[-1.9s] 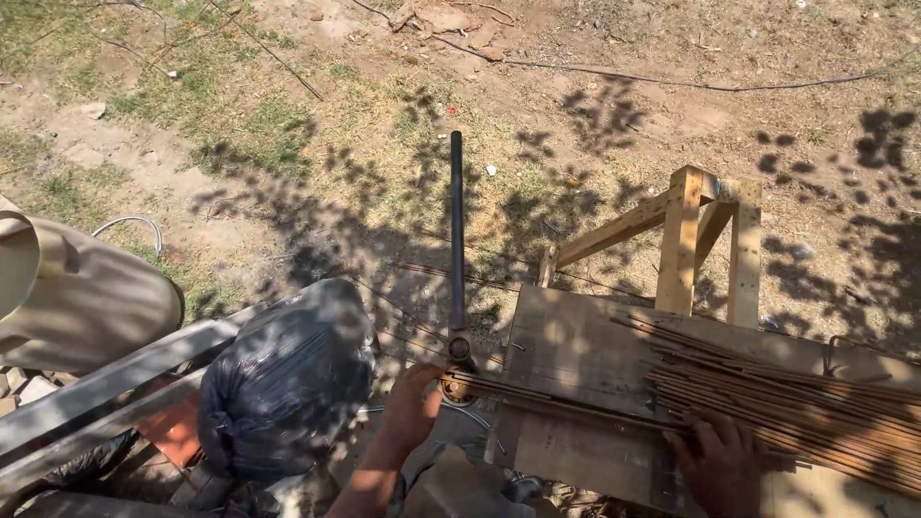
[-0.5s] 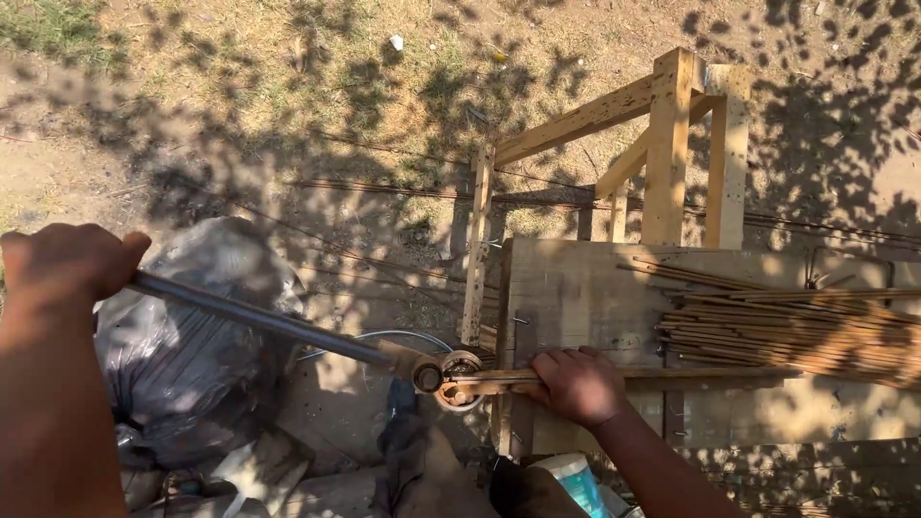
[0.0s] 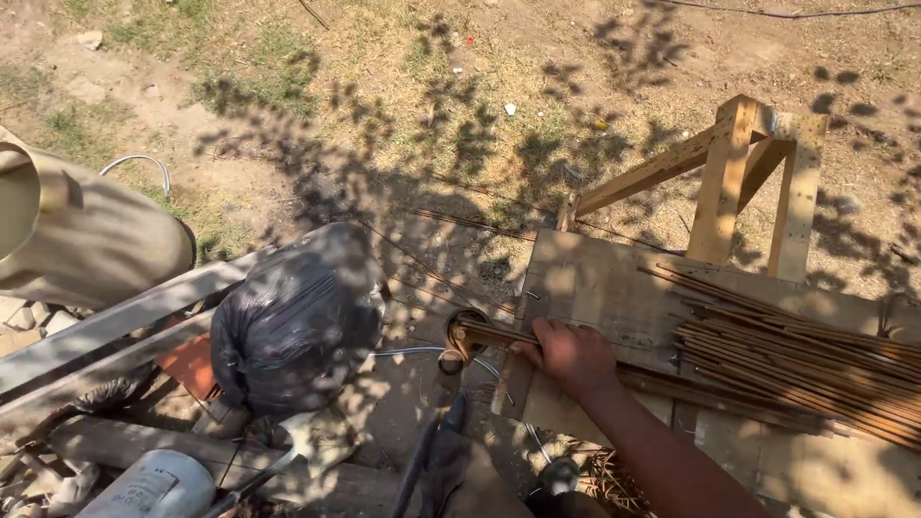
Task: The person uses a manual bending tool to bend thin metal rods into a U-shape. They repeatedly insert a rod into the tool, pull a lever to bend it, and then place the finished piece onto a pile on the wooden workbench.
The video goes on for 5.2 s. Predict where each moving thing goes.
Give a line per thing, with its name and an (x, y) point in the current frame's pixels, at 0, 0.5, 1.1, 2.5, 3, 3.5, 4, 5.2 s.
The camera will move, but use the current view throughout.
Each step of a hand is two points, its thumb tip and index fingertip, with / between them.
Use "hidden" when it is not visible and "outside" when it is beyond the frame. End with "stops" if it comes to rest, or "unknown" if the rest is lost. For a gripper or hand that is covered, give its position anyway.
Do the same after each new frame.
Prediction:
bender lever handle: hidden hidden (511, 170) (511, 170) (511, 170) (377, 186) (286, 342) (275, 334)
thin rusty metal rod: (612, 368) (631, 366) (349, 374) (388, 314) (402, 314) (434, 338) (454, 343) (429, 355)
right hand: (521, 350)/(544, 337) (664, 395)/(665, 386) (530, 469)/(530, 453) (660, 392)/(664, 382) (570, 358)/(589, 349) (571, 364)/(591, 359) (569, 356)/(592, 349) (518, 411)/(541, 390)

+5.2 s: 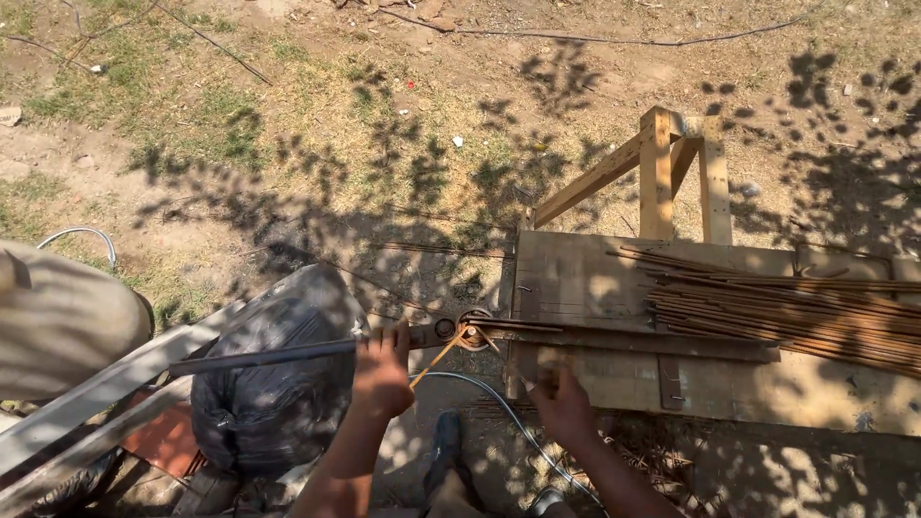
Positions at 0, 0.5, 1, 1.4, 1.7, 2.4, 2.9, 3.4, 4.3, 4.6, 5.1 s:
bender lever handle: (299, 353) (347, 237) (340, 243) (345, 243) (345, 235) (341, 241) (349, 235) (352, 239) (335, 252) (305, 293) (329, 438)
thin rusty metal rod: (443, 353) (473, 334) (461, 332) (463, 328) (469, 329) (471, 323) (470, 327) (472, 325) (467, 340) (464, 345) (474, 353)
left hand: (411, 382)/(403, 321) (407, 305)/(433, 262) (414, 322)/(431, 267) (419, 322)/(433, 267) (421, 318)/(443, 274) (430, 324)/(443, 278) (432, 323)/(438, 298) (430, 327)/(435, 302) (341, 227)/(312, 230) (267, 252)/(245, 276) (261, 470)/(265, 508)
right hand: (533, 385)/(548, 365) (468, 406)/(476, 400) (501, 405)/(485, 410) (506, 405)/(491, 407) (508, 405)/(492, 408) (509, 405)/(493, 407) (509, 404)/(491, 410) (508, 404)/(492, 407) (507, 412)/(486, 419) (514, 407)/(493, 416) (506, 386)/(491, 394)

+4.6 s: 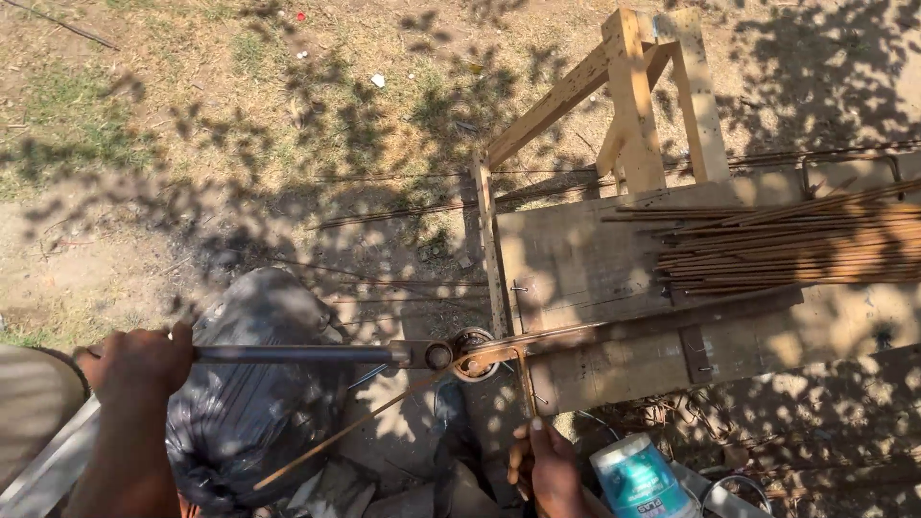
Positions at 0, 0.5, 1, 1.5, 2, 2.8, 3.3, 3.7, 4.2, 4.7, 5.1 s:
bender lever handle: (252, 354) outside outside outside outside outside outside outside (265, 332) (297, 270) (284, 293)
thin rusty metal rod: (463, 363) (481, 379) (481, 380) (493, 380) (495, 386) (497, 397) (493, 394) (499, 411) (453, 374) (502, 371) (530, 370)
left hand: (182, 326)/(165, 359) outside outside/(442, 502) (488, 482)/outside (487, 482)/outside (486, 500)/outside (481, 495)/outside outside (334, 419)/(350, 411) (429, 378)/(412, 381) (464, 370)/(445, 358)
right hand: (537, 421)/(517, 436) (526, 407)/(510, 418) (517, 396)/(509, 416) (516, 427)/(485, 394) (490, 456)/(497, 437) (517, 460)/(504, 448) (498, 451)/(490, 447) (537, 387)/(537, 366) (485, 368)/(482, 370) (565, 357)/(558, 374) (597, 351)/(591, 369)

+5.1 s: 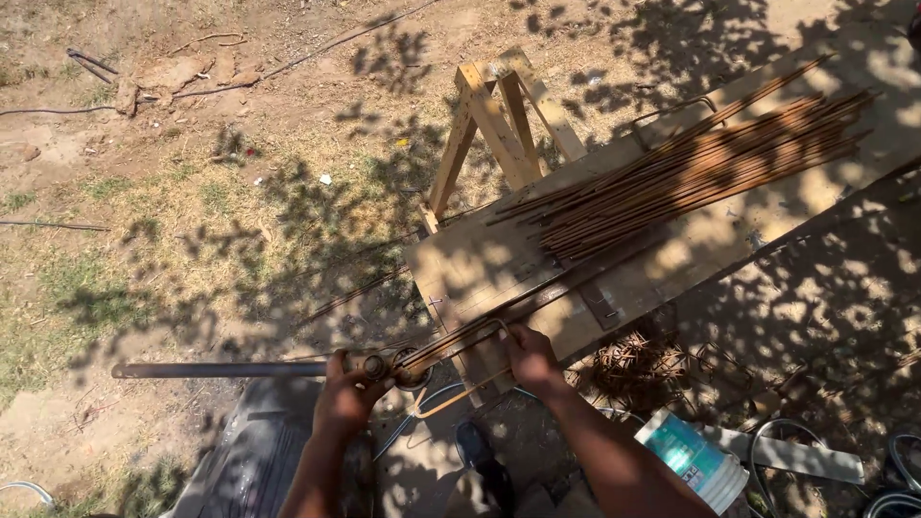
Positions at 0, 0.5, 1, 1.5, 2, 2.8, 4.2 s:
bender lever handle: (237, 370) (261, 364) (244, 367) (240, 410) outside outside (228, 332)
thin rusty metal rod: (453, 367) (460, 356) (456, 353) (468, 378) (465, 376) (463, 376) (475, 401)
left hand: (393, 383)/(381, 380) (394, 382)/(379, 374) (327, 378)/(318, 362) (184, 397)/(178, 420) outside outside (274, 334)/(281, 320)
right hand: (503, 333)/(504, 350) (506, 331)/(514, 350) (502, 330)/(507, 349) (515, 338)/(514, 352) (509, 343)/(510, 355) (491, 391)/(515, 381) (464, 451)/(490, 381)

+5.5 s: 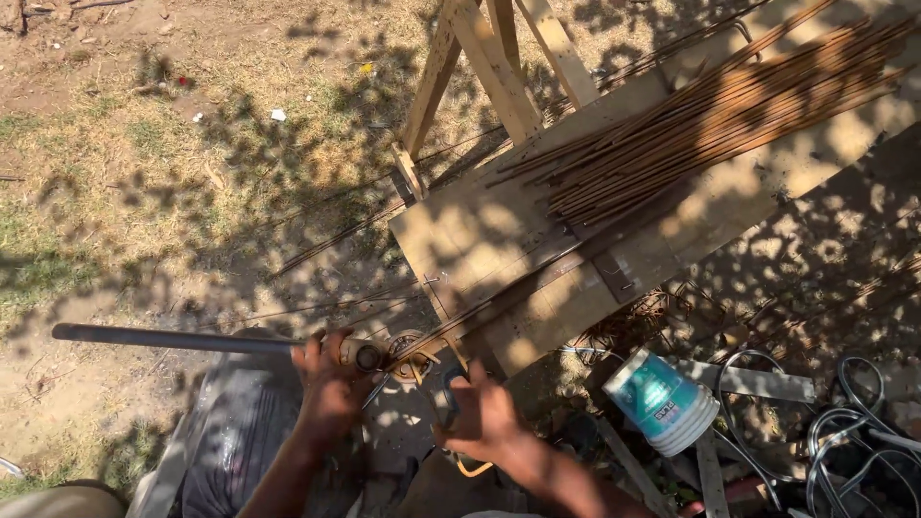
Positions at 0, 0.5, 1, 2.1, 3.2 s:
bender lever handle: (204, 342) (196, 352) (192, 353) (189, 360) (193, 370)
right hand: (434, 434)/(454, 398) (427, 438)/(469, 368) (436, 431)/(464, 381) stops

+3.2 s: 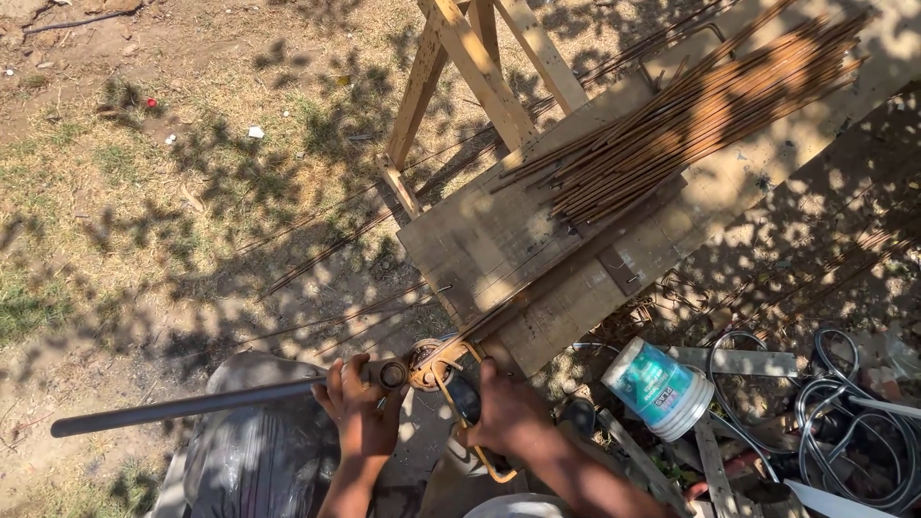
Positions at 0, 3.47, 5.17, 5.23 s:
bender lever handle: (216, 401) (272, 514) (364, 203) (364, 203)
thin rusty metal rod: (469, 407) (458, 440) hidden hidden
thin rusty metal rod: hidden hidden (770, 124) (761, 159)
left hand: (405, 388)/(400, 392) outside unknown
right hand: (457, 439)/(485, 384) (427, 457)/(444, 393) (765, 129)/(749, 122) (737, 166)/(720, 158)

